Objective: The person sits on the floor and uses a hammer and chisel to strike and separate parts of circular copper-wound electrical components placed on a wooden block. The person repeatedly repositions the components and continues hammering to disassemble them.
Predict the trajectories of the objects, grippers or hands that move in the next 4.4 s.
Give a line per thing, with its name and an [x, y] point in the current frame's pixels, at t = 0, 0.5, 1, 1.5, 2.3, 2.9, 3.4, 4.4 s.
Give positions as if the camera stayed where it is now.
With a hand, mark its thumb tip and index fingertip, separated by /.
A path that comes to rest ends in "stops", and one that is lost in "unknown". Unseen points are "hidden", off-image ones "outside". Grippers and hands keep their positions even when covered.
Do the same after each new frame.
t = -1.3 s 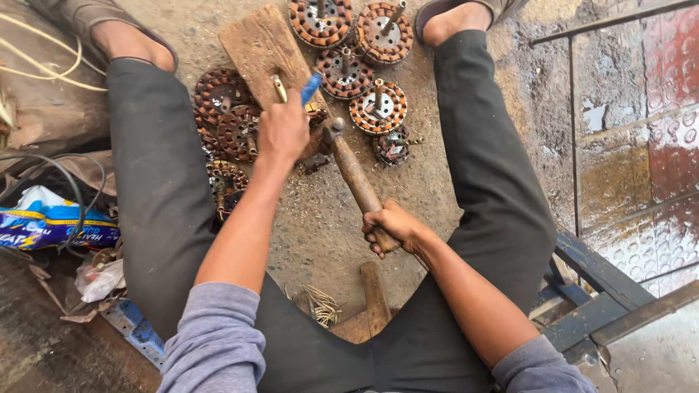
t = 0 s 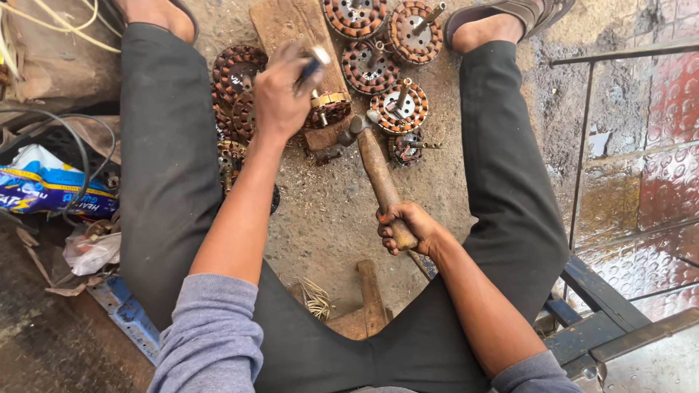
wooden-handled hammer: [378, 178] [376, 178] [378, 175] [405, 162] [601, 208] [410, 221] [604, 221] [383, 213]
blue-handled chisel: [310, 69] [315, 80] [323, 80] [326, 95] [341, 96] [315, 68] [329, 106] [316, 93]
left hand: [320, 79]/[316, 74] [332, 92]/[327, 83] [335, 91]/[328, 83] [330, 95]/[333, 93] [331, 100]/[332, 104] [326, 81]/[319, 89] [324, 106]/[332, 90] [328, 97]/[321, 98]
right hand: [386, 218]/[384, 218] [385, 218]/[383, 217] [387, 219]/[384, 218] [429, 236]/[423, 226] [440, 221]/[441, 213] [413, 260]/[413, 261] [390, 256]/[409, 239] [387, 251]/[390, 257]

